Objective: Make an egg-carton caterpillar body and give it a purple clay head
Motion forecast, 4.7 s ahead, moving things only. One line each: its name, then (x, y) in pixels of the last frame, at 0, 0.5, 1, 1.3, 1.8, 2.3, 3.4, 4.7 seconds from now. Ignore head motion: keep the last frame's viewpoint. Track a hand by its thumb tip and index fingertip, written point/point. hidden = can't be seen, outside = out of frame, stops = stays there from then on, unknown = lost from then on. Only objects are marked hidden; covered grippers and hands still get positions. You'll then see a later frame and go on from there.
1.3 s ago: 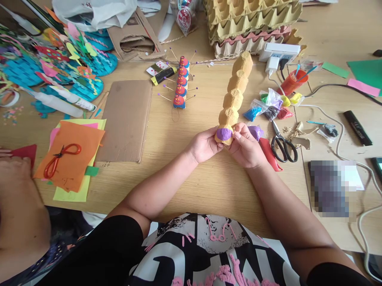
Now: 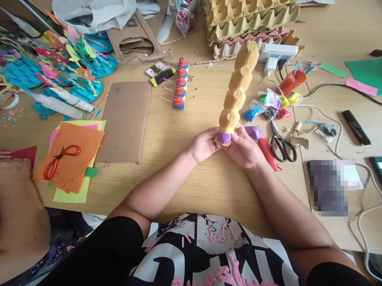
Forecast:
left hand: (222, 127)/(226, 129) (223, 127)/(223, 133) (225, 128)/(221, 135) (226, 129)/(223, 135) (226, 129)/(223, 135) (227, 129)/(222, 136) (224, 128)/(223, 135) (222, 126)/(225, 130)

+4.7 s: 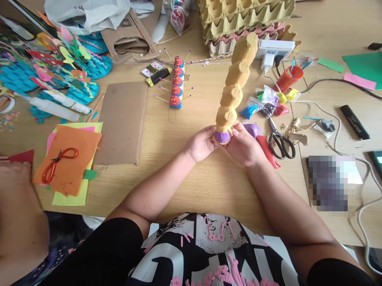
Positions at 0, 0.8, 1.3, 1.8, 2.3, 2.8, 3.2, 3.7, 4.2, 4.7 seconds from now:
yellow egg-carton strip with purple clay head: (233, 93) (231, 93) (231, 93) (229, 94) (226, 94) (228, 93) (221, 92) stops
right hand: (230, 131)/(229, 122) (227, 133)/(228, 120) (228, 131)/(228, 121) (229, 132)/(229, 120) (226, 135)/(227, 116) (223, 136)/(226, 112) (229, 128)/(226, 126) (224, 133)/(222, 138) stops

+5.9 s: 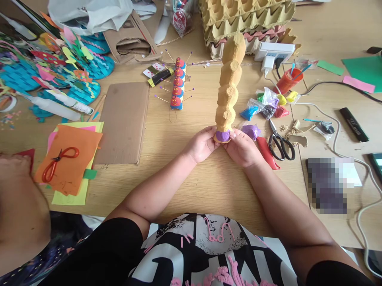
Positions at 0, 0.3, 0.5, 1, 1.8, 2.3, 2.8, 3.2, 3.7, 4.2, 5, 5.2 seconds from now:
yellow egg-carton strip with purple clay head: (229, 91) (233, 90) (232, 90) (238, 88) (239, 88) (234, 88) (234, 90) (235, 89) (235, 91) (234, 91) (224, 81) (227, 77)
left hand: (220, 124)/(218, 132) (220, 124)/(218, 133) (221, 125)/(220, 132) (223, 124)/(220, 134) (225, 133)/(223, 138) (226, 134)/(226, 138) (225, 134)/(225, 137) (226, 133)/(224, 135) (229, 135)/(224, 133) (220, 125)/(223, 131) stops
right hand: (230, 130)/(224, 138) (230, 131)/(225, 137) (231, 130)/(224, 136) (232, 130)/(226, 134) (229, 132)/(225, 138) (229, 131)/(226, 139) (228, 132)/(224, 138) (227, 131)/(223, 136) (228, 129)/(222, 135) (229, 129)/(223, 135) (223, 134)/(228, 122) (224, 134)/(228, 122)

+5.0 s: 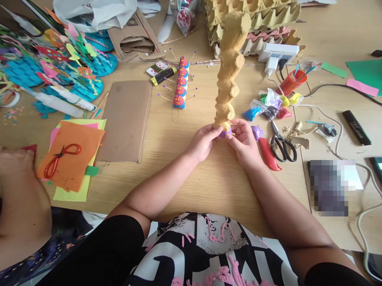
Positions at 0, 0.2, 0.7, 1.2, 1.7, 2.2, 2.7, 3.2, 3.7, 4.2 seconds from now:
yellow egg-carton strip with purple clay head: (229, 81) (232, 77) (249, 75) (251, 79) (241, 78) (239, 86) (234, 89) (233, 94) stops
left hand: (224, 124)/(225, 129) (226, 126)/(226, 131) (229, 130)/(229, 132) (229, 131)/(230, 132) (227, 129)/(227, 134) (228, 131)/(226, 135) (225, 128)/(227, 130) (220, 126)/(226, 125) (221, 126)/(224, 126) (223, 128)/(225, 127)
right hand: (226, 134)/(231, 122) (227, 134)/(231, 122) (226, 133)/(232, 125) (225, 136)/(236, 124) (231, 130)/(235, 124) (231, 132)/(237, 128) (232, 133)/(238, 131) (234, 132)/(238, 131) (230, 134)/(237, 132) (230, 134)/(239, 133)

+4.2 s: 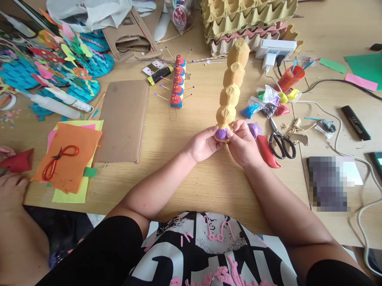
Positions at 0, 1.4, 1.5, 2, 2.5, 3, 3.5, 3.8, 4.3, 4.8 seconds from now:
yellow egg-carton strip with purple clay head: (230, 93) (229, 88) (229, 88) (230, 89) (229, 89) (226, 94) (224, 105) (223, 100) (222, 104) (224, 104)
left hand: (220, 126)/(223, 125) (216, 125)/(219, 124) (216, 125)/(219, 124) (217, 125)/(220, 125) (216, 125)/(220, 124) (216, 118)/(219, 123) (223, 125)/(223, 129) (227, 127)/(223, 130) (221, 119)/(222, 127) (224, 122)/(224, 130)
right hand: (227, 131)/(236, 130) (227, 130)/(228, 137) (227, 130)/(228, 137) (230, 128)/(230, 135) (235, 122)/(232, 131) (228, 126)/(226, 135) (229, 126)/(228, 133) (225, 128)/(226, 135) stops

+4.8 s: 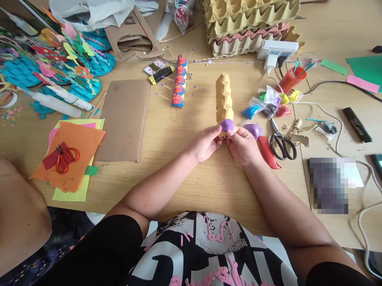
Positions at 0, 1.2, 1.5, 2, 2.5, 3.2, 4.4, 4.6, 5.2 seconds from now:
yellow egg-carton strip with purple clay head: (225, 104) (235, 91) (228, 95) (216, 106) stops
small bag of purple clay: (253, 130) (253, 130) (253, 130) (246, 127) (237, 128) (230, 130) stops
left hand: (225, 122)/(225, 130) (222, 121)/(219, 124) (231, 138)/(225, 122) (219, 134)/(219, 124) (217, 130)/(218, 124) (223, 129)/(222, 134) (229, 139)/(224, 141) (230, 140)/(224, 142) (225, 134)/(221, 138)
right hand: (227, 130)/(227, 133) (234, 124)/(231, 127) (234, 123)/(230, 128) (239, 127)/(244, 116) (227, 131)/(232, 118) (224, 140)/(229, 137) (227, 136)/(226, 142) (227, 135)/(227, 145) (228, 132)/(228, 142)

